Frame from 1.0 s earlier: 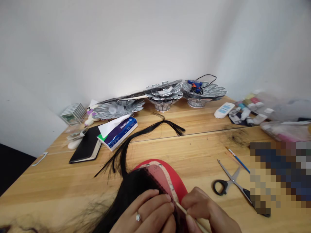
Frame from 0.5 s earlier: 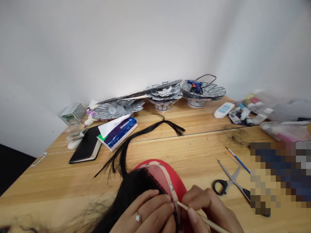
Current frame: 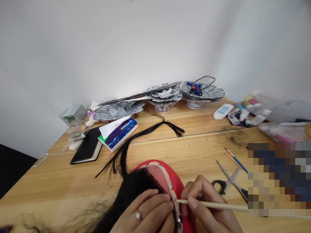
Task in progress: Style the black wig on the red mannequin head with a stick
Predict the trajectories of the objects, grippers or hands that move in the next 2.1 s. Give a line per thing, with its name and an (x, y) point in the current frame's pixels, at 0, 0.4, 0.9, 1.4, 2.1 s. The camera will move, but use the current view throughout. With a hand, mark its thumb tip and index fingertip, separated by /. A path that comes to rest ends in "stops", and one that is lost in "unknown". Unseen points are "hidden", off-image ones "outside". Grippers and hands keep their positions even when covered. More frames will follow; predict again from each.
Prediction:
thin wooden stick: (228, 207) (241, 201) (241, 197) (238, 192) (235, 186)
left hand: (167, 220)/(174, 216) (164, 222)/(170, 201) (167, 228)/(171, 201) outside/(176, 204) outside/(178, 220)
right hand: (189, 193)/(190, 210) (189, 191)/(190, 206) (187, 188)/(189, 204) (188, 186)/(187, 199) (188, 182)/(184, 193)

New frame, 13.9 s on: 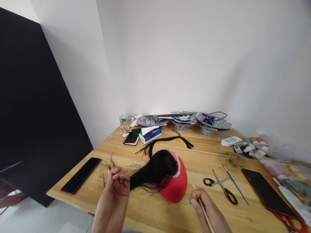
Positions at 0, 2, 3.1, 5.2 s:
thin wooden stick: (204, 212) (207, 157) (212, 138) (188, 158)
thin strand of black hair: (112, 164) (139, 141) (185, 132) (171, 142)
left hand: (112, 175)/(110, 171) (131, 140)/(133, 137) (181, 129)/(179, 137) (169, 131)/(167, 143)
right hand: (191, 194)/(190, 204) (199, 148)/(199, 149) (191, 125)/(190, 127) (172, 155)/(172, 153)

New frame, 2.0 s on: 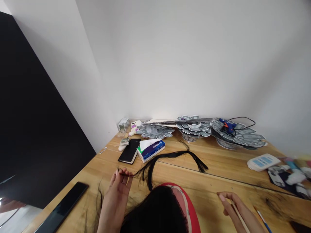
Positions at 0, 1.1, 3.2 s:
thin wooden stick: (240, 217) (267, 215) outside
thin strand of black hair: (130, 175) (202, 180) (177, 208)
left hand: (120, 172)/(122, 171) (196, 183)/(190, 187) (173, 197)/(169, 208)
right hand: (222, 193)/(222, 192) (214, 168)/(210, 167) outside/(178, 227)

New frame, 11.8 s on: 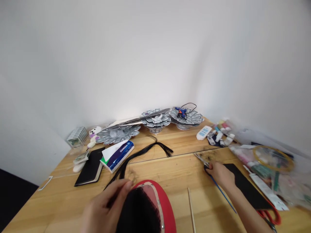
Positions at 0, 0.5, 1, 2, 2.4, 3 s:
black-handled scissors: (205, 163) (199, 162) stops
thin strand of black hair: (132, 177) (143, 176) (155, 186) (144, 176) (157, 180) hidden
left hand: (132, 186)/(129, 187) (141, 176)/(146, 183) (146, 180)/(147, 175) (140, 174)/(141, 177) (135, 169)/(136, 169) (134, 168)/(136, 167)
right hand: (205, 168)/(206, 165) (178, 165)/(175, 161) (158, 179)/(163, 190) (151, 190)/(147, 177) (174, 174)/(175, 179) (181, 168)/(180, 167)

